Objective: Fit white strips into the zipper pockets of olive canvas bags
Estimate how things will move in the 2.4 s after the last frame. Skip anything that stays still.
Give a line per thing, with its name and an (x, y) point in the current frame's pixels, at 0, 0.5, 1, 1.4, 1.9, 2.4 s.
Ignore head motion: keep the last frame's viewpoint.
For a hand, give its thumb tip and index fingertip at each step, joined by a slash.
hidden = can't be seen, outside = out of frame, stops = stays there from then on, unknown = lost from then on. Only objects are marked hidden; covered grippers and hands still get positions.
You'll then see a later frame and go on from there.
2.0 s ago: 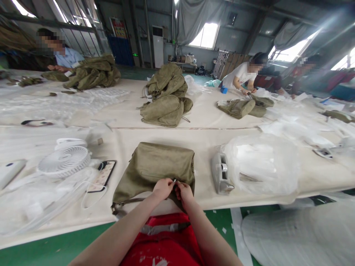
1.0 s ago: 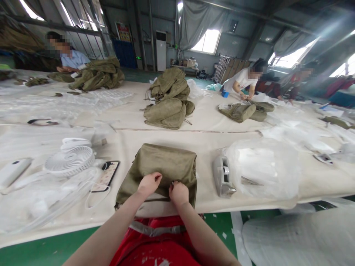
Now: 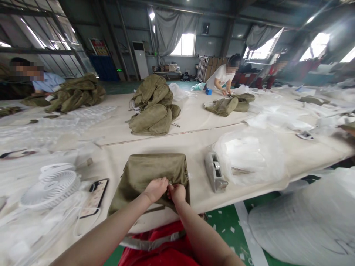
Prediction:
left hand: (165, 185)/(165, 186) (165, 183)/(166, 179) (168, 183)/(169, 175) (168, 181)/(166, 176) (137, 190)/(135, 192) (137, 191)/(136, 192)
right hand: (169, 184)/(168, 191) (169, 187)/(169, 192) (169, 192)/(168, 195) (171, 191)/(168, 194) (163, 184)/(168, 172) (165, 185)/(167, 172)

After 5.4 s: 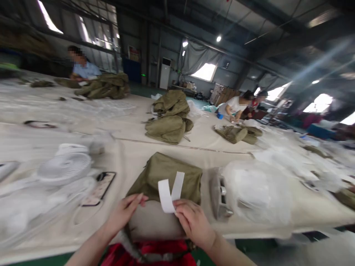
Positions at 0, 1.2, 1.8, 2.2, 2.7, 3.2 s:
olive canvas bag: (169, 180) (168, 190) stops
long white strip: (169, 195) outside outside outside outside outside
left hand: (142, 196)/(143, 205) (89, 239)/(78, 258) (87, 265)/outside outside outside (94, 250)/outside
right hand: (180, 213)/(174, 215) (125, 221)/(128, 221) (123, 211)/(122, 212) (123, 209)/(122, 211) (124, 209)/(123, 211) (118, 215)/(119, 217)

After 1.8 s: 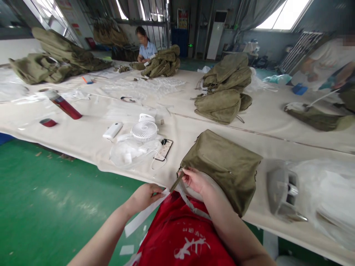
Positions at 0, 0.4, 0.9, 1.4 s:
long white strip: (145, 214) (149, 213) (143, 222) (145, 215)
left hand: (165, 195)/(163, 200) (163, 197)/(161, 201) (164, 196)/(155, 204) (168, 188)/(159, 196)

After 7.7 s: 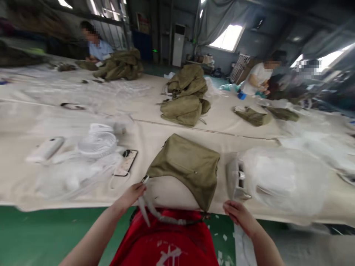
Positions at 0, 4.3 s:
long white strip: (143, 207) (130, 210)
left hand: (148, 186)/(145, 192) (112, 203)/(109, 213)
right hand: (221, 205)/(223, 212) (207, 175)/(212, 173)

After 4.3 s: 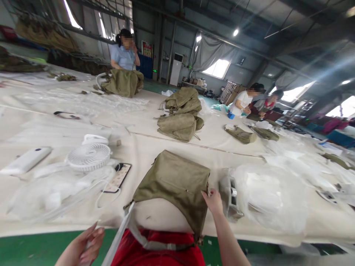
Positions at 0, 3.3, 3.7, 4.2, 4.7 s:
olive canvas bag: (176, 186) (184, 113) stops
olive canvas bag: (177, 126) (175, 150) (175, 151) (179, 139) (188, 214)
left hand: (100, 224)/(96, 236) (132, 193)/(133, 195) (132, 193)/(132, 195) (130, 195)/(131, 196) (135, 185)/(135, 194)
right hand: (203, 191)/(208, 190) (182, 167)/(180, 167) (180, 176)/(178, 171) (184, 149)/(181, 149) (214, 238)/(207, 243)

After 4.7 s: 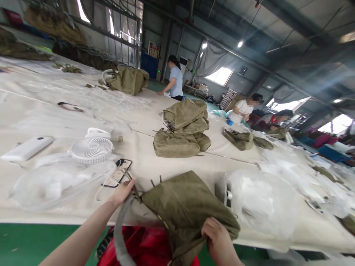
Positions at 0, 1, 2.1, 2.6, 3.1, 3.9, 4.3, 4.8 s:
olive canvas bag: (187, 211) (169, 195) (169, 192) (169, 197) stops
small white strip: hidden hidden (159, 205) (170, 212) (171, 208) (168, 202) (172, 200) (174, 199)
right hand: (210, 236)/(204, 239) (193, 194)/(191, 191) (177, 209)/(176, 208) (170, 221)/(167, 222) (176, 214)/(172, 215) (175, 202)/(173, 204) (175, 204)/(175, 207) (178, 204)/(175, 206)

